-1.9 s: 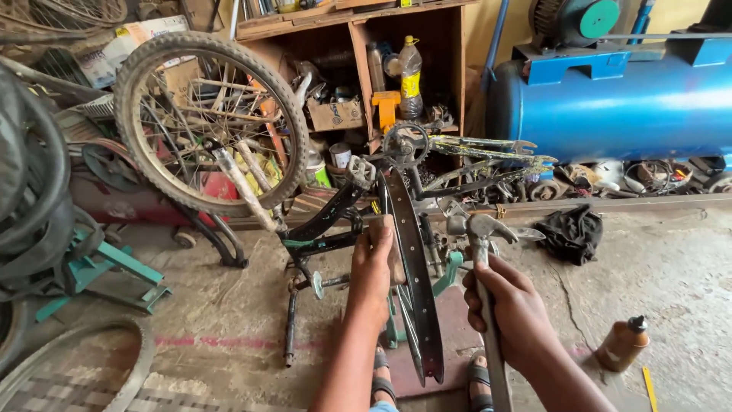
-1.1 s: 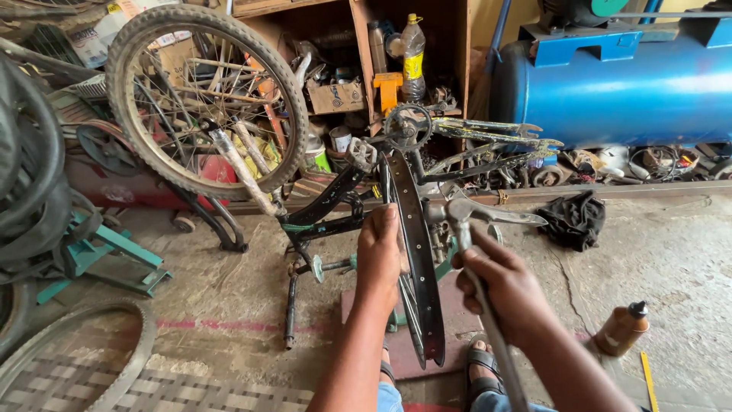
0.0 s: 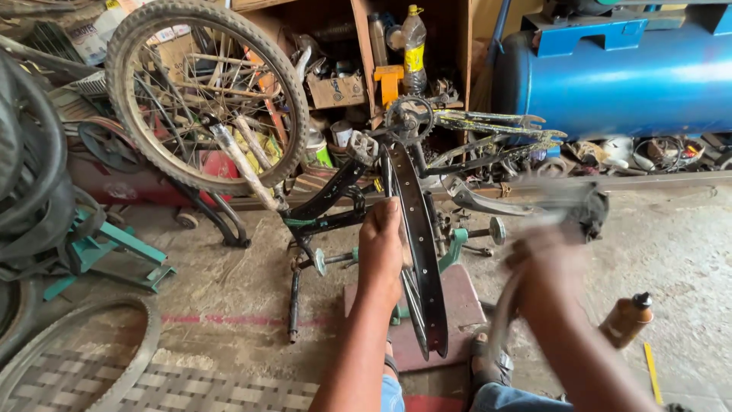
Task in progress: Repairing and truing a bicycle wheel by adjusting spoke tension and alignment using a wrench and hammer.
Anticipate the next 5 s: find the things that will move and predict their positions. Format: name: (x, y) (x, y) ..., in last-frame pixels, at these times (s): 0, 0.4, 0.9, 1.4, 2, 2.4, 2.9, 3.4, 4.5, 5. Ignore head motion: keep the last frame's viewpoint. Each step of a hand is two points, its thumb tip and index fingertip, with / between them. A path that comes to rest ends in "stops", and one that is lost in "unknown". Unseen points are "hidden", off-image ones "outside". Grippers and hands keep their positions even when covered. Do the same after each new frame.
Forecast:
steel claw hammer: (538, 235) (476, 254) (509, 284) (504, 251) (506, 259) (500, 264) (491, 270) (484, 276) (484, 282) (492, 241)
rusty brown metal block: (398, 232) (394, 238) (405, 244) (406, 248) (383, 243) (399, 239) (400, 242) (401, 240) (406, 237) (406, 236)
left hand: (386, 199)/(397, 211) (387, 209)/(395, 213) (394, 211)/(402, 222) (400, 214)/(408, 229) (369, 209)/(382, 219) (391, 205)/(400, 218) (387, 209)/(399, 217) (385, 208)/(398, 215) (395, 206)/(404, 213) (397, 203)/(406, 214)
right hand: (524, 235)/(517, 222) (474, 251)/(468, 232) (510, 250)/(500, 249) (504, 248)/(495, 228) (496, 252)/(485, 252) (491, 253)/(484, 256) (481, 262)/(471, 261) (471, 270)/(457, 272) (475, 280)/(464, 274) (493, 231)/(478, 227)

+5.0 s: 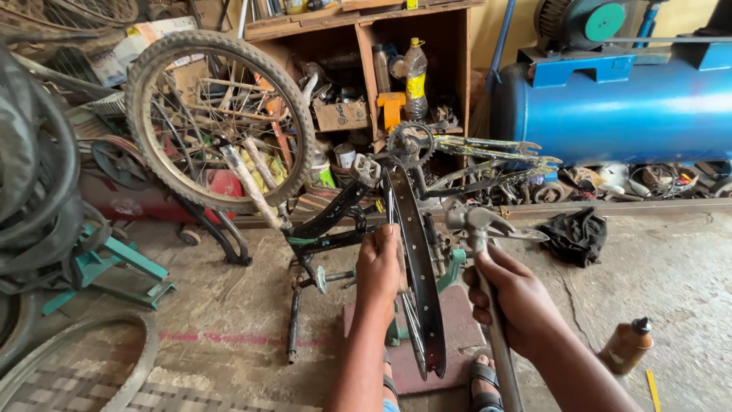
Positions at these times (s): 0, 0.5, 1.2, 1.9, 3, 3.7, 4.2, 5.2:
steel claw hammer: (482, 265) (552, 235) (595, 236) (494, 262) (462, 270) (467, 268) (460, 275) (573, 234)
right hand: (482, 255)/(467, 251) (545, 227)/(533, 232) (595, 221)/(584, 226) (491, 251)/(479, 240) (458, 265)/(449, 260) (467, 259)/(453, 254) (478, 256)/(465, 254) (555, 223)/(543, 225)

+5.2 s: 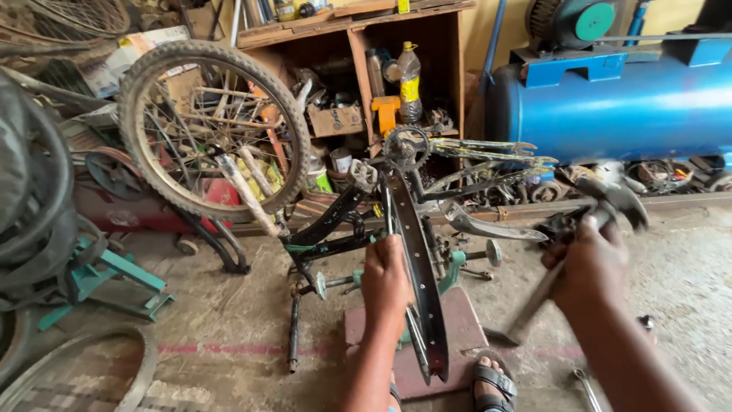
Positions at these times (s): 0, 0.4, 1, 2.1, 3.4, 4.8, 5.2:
steel claw hammer: (583, 238) (502, 267) (493, 275) (599, 251) (551, 263) (556, 268) (558, 269)
rusty brown metal block: (400, 267) (398, 272) (397, 267) (401, 264) (513, 249) (521, 253) (520, 253)
left hand: (392, 236)/(398, 248) (381, 238)/(395, 250) (385, 235)/(394, 249) (391, 231)/(397, 246) (421, 315)/(410, 310) (421, 312)/(410, 306) (421, 323)/(409, 315)
right hand: (564, 226)/(552, 229) (495, 260)/(483, 253) (491, 268)/(480, 252) (584, 240)/(576, 236) (529, 243)/(527, 247) (539, 244)/(534, 247) (540, 243)/(536, 246)

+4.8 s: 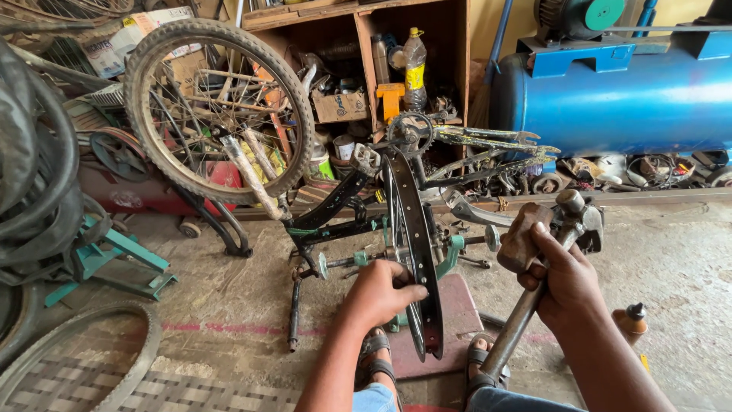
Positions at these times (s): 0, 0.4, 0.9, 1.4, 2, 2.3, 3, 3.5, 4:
steel claw hammer: (558, 252) (560, 253) (560, 253) (559, 253) (478, 251) (495, 247) (558, 258) (500, 269) (476, 276)
rusty brown metal block: (524, 237) (523, 237) (523, 237) (524, 238) (439, 240) (393, 248) stops
left hand: (423, 293)/(412, 288) (422, 304)/(411, 296) (422, 286)/(408, 280) (421, 288)/(409, 281) (460, 240)/(439, 232) (394, 231)/(401, 245) (394, 227)/(396, 231) (384, 229)/(388, 244) (395, 226)/(395, 239)
right hand: (542, 228)/(537, 232) (543, 227)/(539, 231) (542, 227)/(538, 231) (542, 228)/(537, 231) (470, 237)/(457, 229) (493, 230)/(474, 235) (552, 244)/(540, 247) (495, 251)/(483, 251) (484, 267)/(475, 262)

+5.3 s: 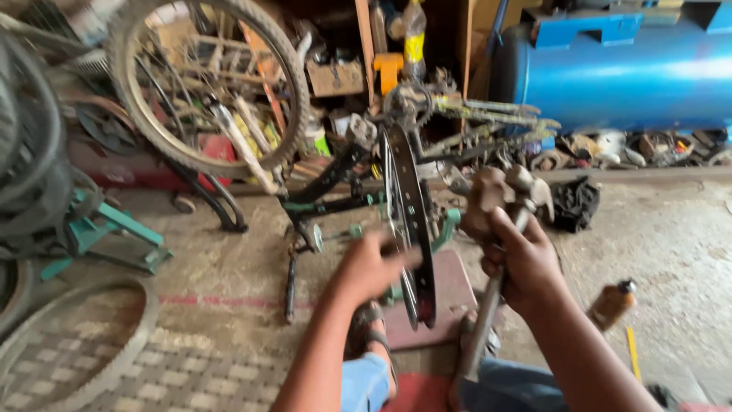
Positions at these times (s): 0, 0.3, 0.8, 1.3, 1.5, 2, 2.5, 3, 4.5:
steel claw hammer: (512, 235) (522, 227) (530, 227) (526, 223) (522, 226) (511, 225) (479, 230) (458, 235) (489, 239)
rusty brown metal block: (484, 203) (497, 197) (505, 198) (501, 198) (496, 198) (482, 200) (444, 206) (408, 219) (388, 227)
left hand: (413, 249)/(396, 238) (413, 276)/(401, 265) (411, 257)/(398, 252) (412, 268)/(400, 259) (414, 263)/(400, 256) (406, 234)/(400, 222) (421, 218)/(406, 207) (396, 204)/(407, 214) (380, 203)/(388, 219)
right hand: (496, 213)/(501, 219) (516, 205)/(513, 209) (523, 203)/(521, 208) (520, 203)/(515, 209) (516, 203)/(512, 209) (496, 208)/(496, 210) (459, 219)/(461, 218) (437, 224)/(435, 219) (483, 219)/(475, 220)

